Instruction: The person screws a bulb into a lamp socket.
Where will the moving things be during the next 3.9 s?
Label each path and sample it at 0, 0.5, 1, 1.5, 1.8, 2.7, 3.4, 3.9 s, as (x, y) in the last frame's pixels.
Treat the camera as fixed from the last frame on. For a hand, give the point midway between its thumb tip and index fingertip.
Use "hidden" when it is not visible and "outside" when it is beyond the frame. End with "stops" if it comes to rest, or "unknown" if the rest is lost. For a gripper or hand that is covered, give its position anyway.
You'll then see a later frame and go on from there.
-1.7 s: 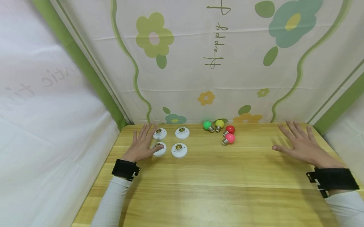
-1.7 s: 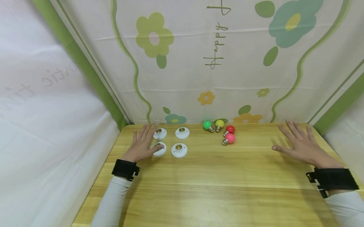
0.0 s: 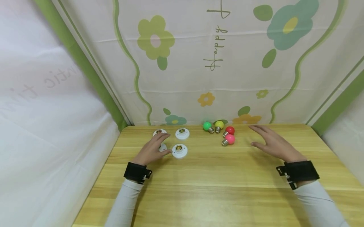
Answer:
left hand: (170, 144) (174, 145) (177, 145) (180, 148) (182, 150) (182, 151) stops
right hand: (252, 136) (243, 138) (237, 141) (234, 141) (233, 141) (230, 140) (230, 143) (231, 143)

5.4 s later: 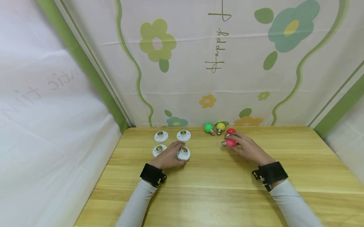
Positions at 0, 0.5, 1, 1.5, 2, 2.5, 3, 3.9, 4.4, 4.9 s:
pink light bulb: (230, 143) (226, 141) (222, 141) (219, 141) (215, 142) (212, 142) stops
white lamp socket: (184, 153) (184, 153) (186, 154) (189, 156) (192, 157) (194, 156) (197, 155) (204, 151) stops
left hand: (185, 155) (187, 155) (189, 157) (192, 159) (195, 159) (198, 159) (201, 157) (208, 153) stops
right hand: (228, 145) (225, 144) (221, 143) (218, 144) (215, 144) (211, 144) stops

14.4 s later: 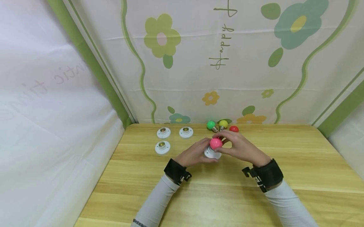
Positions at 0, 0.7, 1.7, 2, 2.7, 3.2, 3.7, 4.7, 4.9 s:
pink light bulb: (216, 144) (215, 143) (215, 141) (214, 141) (215, 140) (217, 141) (224, 142) (235, 144) (237, 145)
white lamp socket: (213, 153) (212, 151) (212, 150) (212, 149) (213, 148) (214, 148) (221, 151) (233, 152) (234, 152)
left hand: (219, 152) (220, 149) (219, 148) (220, 146) (219, 148) (219, 147) (214, 150) (203, 153) (200, 153)
right hand: (215, 146) (213, 145) (213, 144) (212, 143) (214, 142) (216, 143) (222, 145) (233, 146) (235, 146)

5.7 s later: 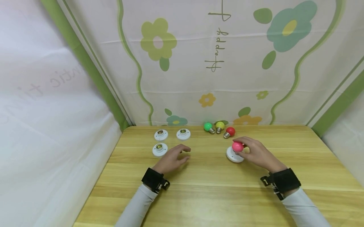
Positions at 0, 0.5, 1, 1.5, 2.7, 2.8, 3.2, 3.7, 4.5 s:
left hand: (189, 156) (189, 156) (187, 156) (181, 153) (164, 147) (164, 147) (163, 148) stops
right hand: (236, 149) (236, 150) (236, 151) (242, 147) (237, 133) (236, 132) (234, 131) (234, 134) (236, 135)

